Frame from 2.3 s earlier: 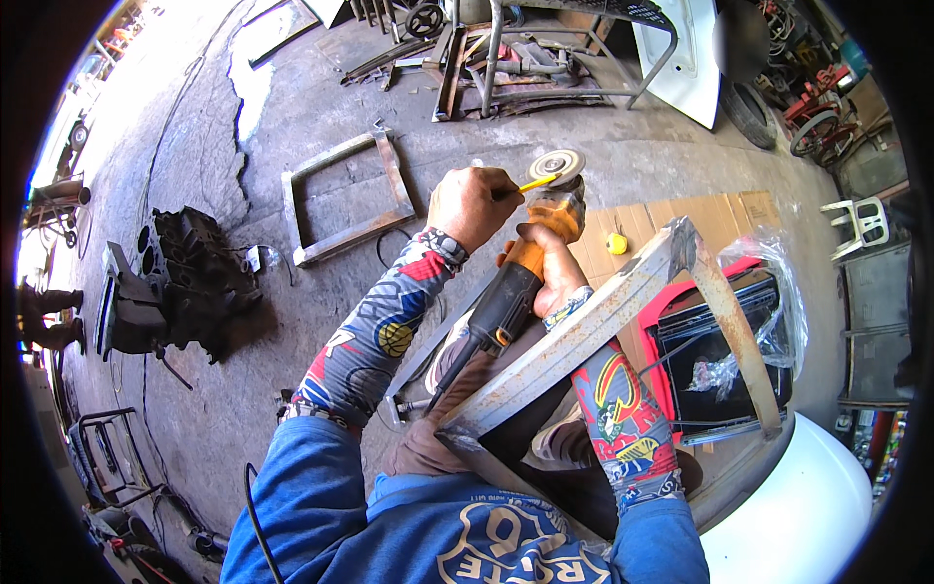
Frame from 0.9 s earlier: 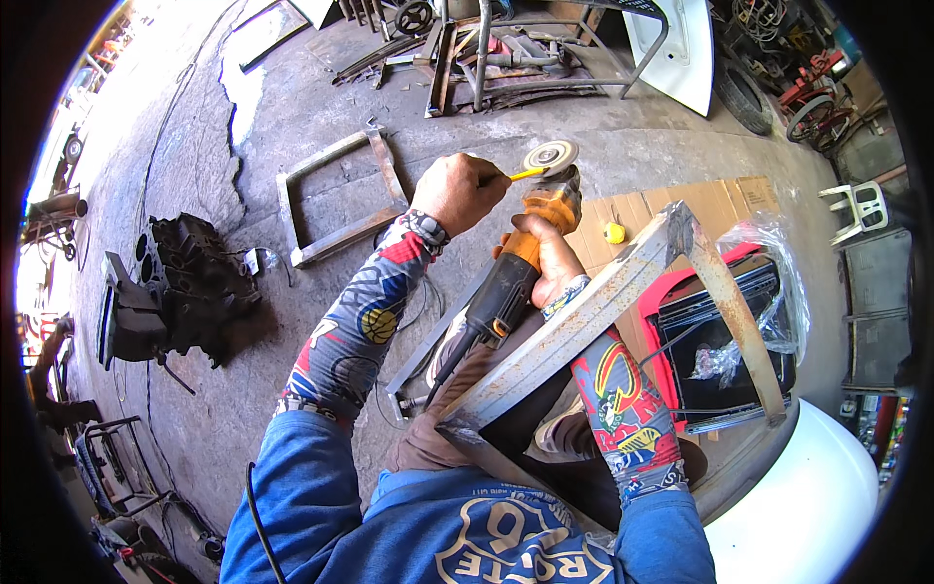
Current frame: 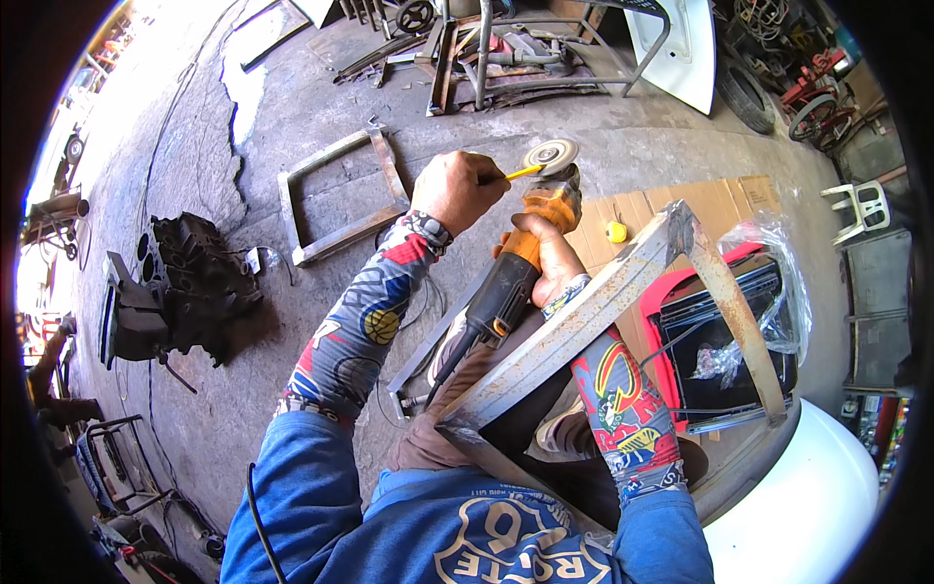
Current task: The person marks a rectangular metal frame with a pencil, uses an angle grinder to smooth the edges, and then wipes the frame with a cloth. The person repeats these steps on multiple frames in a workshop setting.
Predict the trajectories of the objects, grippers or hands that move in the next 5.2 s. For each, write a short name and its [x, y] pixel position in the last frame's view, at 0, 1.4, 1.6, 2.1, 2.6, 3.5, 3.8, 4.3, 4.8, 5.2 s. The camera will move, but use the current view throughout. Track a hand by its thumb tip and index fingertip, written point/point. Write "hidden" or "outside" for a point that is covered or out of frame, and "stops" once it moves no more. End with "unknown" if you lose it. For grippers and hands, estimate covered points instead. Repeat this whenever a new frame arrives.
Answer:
left hand: [504, 185]/[496, 180] [508, 180]/[499, 176] [508, 181]/[499, 178] [508, 179]/[500, 173] [506, 176]/[496, 183] [511, 179]/[500, 178] [511, 181]/[499, 178] [503, 166]/[492, 166] [513, 182]/[502, 185] [515, 180]/[501, 179]

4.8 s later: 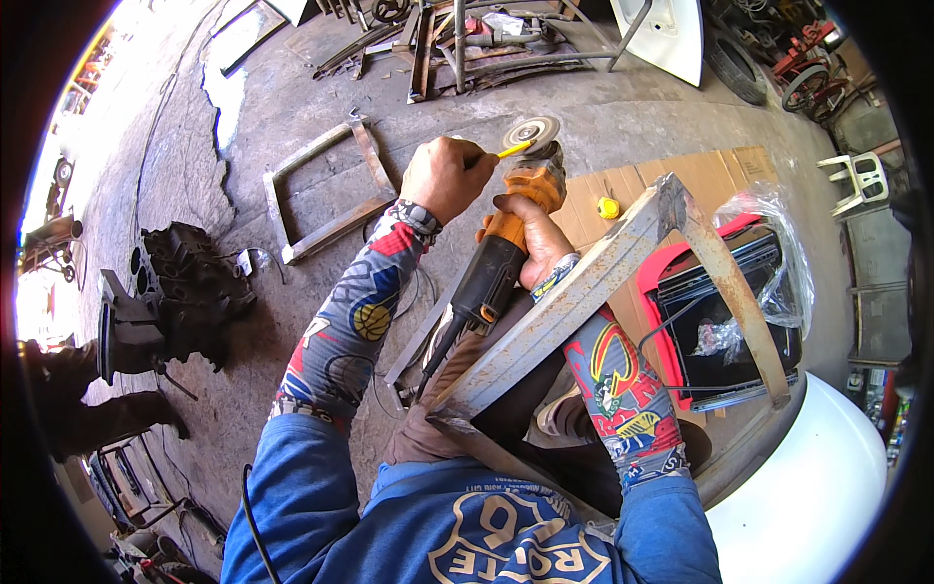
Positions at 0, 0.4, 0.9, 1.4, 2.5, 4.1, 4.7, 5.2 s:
yellow pencil: [508, 152] [508, 150] [508, 149] [495, 147] [456, 168] [399, 240] [398, 222] [431, 216]
left hand: [492, 162]/[482, 166] [494, 160]/[481, 160] [493, 160]/[482, 159] [481, 159]/[474, 161] [474, 187]/[457, 198] [414, 262]/[396, 236] [386, 242]/[424, 244] [449, 259]/[446, 236]

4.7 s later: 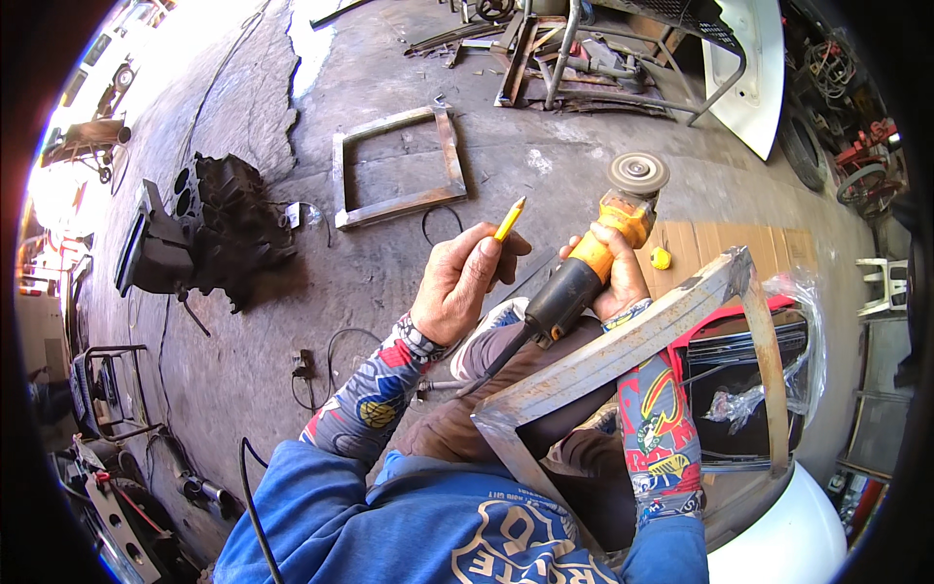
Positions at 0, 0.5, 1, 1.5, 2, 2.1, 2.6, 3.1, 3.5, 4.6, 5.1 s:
orange and black angle grinder: [591, 255] [590, 255] [552, 239] [476, 267] [486, 272] [482, 275] [484, 277] hidden hidden hidden hidden
yellow pencil: [508, 222] [519, 223] [533, 229] [452, 268] [459, 274] [455, 273] [433, 251] [484, 384] [516, 451] [515, 468] [518, 455]
large rusty rectangular metal frame: [620, 347] [623, 344] [623, 344] [627, 362] [628, 382] [623, 379] [567, 328] [523, 447] [549, 472] [558, 483] [555, 481]
left hand: [495, 238]/[523, 250] [528, 270]/[528, 246] [552, 287]/[535, 262] [477, 298]/[459, 288] [481, 303]/[463, 286] [477, 304]/[460, 289] [437, 250]/[439, 231] [459, 358]/[520, 362] [554, 460]/[569, 455] [557, 485]/[566, 483] [556, 481]/[562, 480]
right hand: [597, 224]/[592, 230] [594, 225]/[590, 230] [588, 234]/[581, 236] [669, 350]/[646, 336] [617, 414]/[613, 405] [619, 417]/[618, 408] [589, 514]/[593, 504] [567, 519]/[598, 515] [572, 515]/[598, 514] [581, 522]/[609, 520] [582, 524]/[611, 521]

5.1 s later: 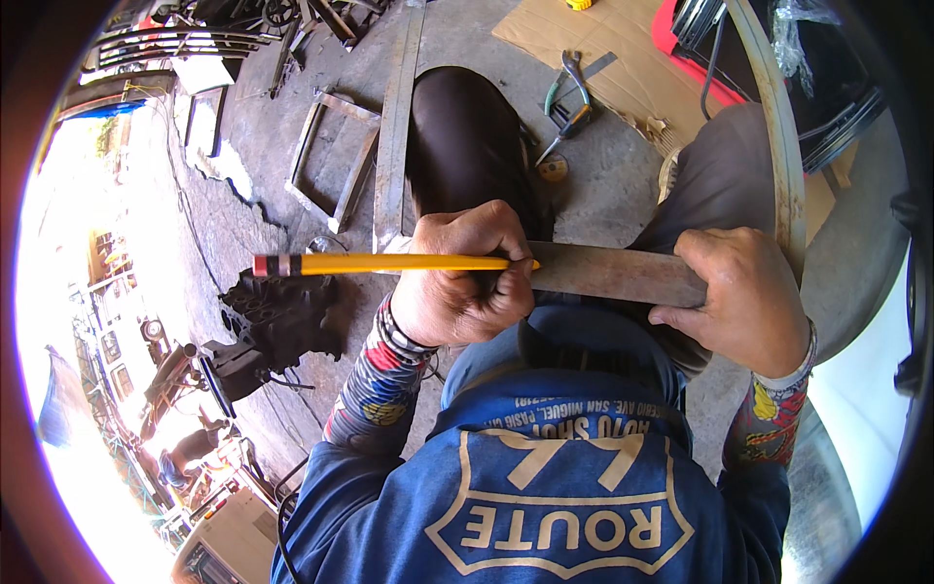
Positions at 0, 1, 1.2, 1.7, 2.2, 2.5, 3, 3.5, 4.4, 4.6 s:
yellow pencil: [394, 263] [403, 279] [423, 297] [413, 284] [421, 215] [410, 243] [428, 231] [435, 265] [282, 234] [351, 193]
large rusty rectangular metal frame: [584, 270] [593, 272] [592, 272] [592, 273] [605, 272] [604, 274] [613, 273] [617, 274] [545, 269] [549, 269]
left hand: [517, 264]/[514, 256] [540, 263]/[534, 260] [550, 268]/[543, 268] [543, 267]/[533, 269] [567, 261]/[552, 246] [570, 266]/[555, 260] [580, 258]/[571, 253] [581, 263]/[575, 257] [322, 153]/[327, 137] [381, 142]/[384, 136]
right hand: [666, 310]/[701, 279] [664, 313]/[698, 281] [662, 314]/[697, 281] [662, 316]/[695, 283] [664, 319]/[700, 278] [665, 319]/[699, 279] [663, 318]/[699, 279] [663, 320]/[700, 279] [643, 303]/[672, 269] [631, 306]/[664, 261]

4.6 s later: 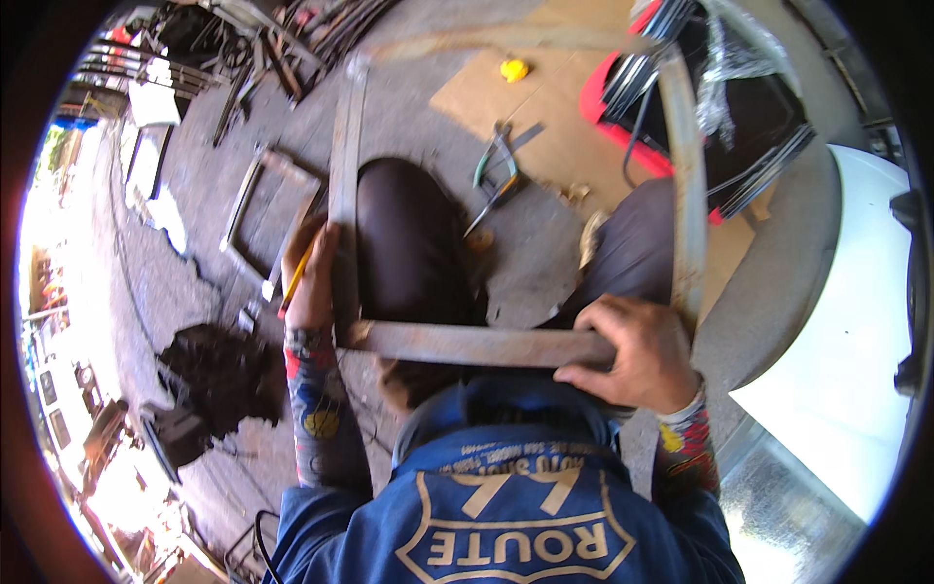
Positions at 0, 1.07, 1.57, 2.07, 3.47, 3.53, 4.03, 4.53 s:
yellow pencil: [299, 272] [335, 258] [331, 253] [341, 275] [92, 458] [133, 525] hidden hidden
large rusty rectangular metal frame: [489, 346] [518, 334] [515, 340] [519, 344] [510, 369] [518, 363] [525, 332] [527, 331]
left hand: [330, 223]/[330, 214] [373, 217]/[349, 205] [372, 214]/[363, 201] [398, 258]/[368, 225] unknown
right hand: [564, 372]/[591, 331] [699, 173]/[735, 157] [669, 177]/[696, 147] [685, 198]/[715, 167] [688, 219]/[712, 189] [687, 217]/[714, 185] [689, 203]/[727, 167] [811, 204]/[825, 151]

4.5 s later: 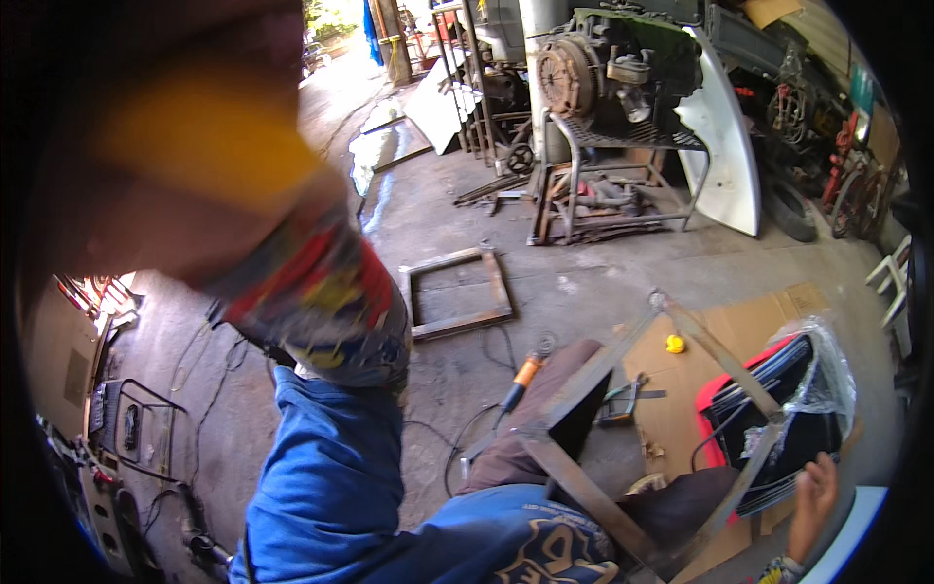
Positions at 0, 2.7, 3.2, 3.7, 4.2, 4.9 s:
yellow pencil: hidden [582, 377] [600, 376] [613, 368] [613, 425] [608, 426]
large rusty rectangular metal frame: [591, 496] [568, 524] [559, 539] [604, 492] [585, 532] [587, 515]

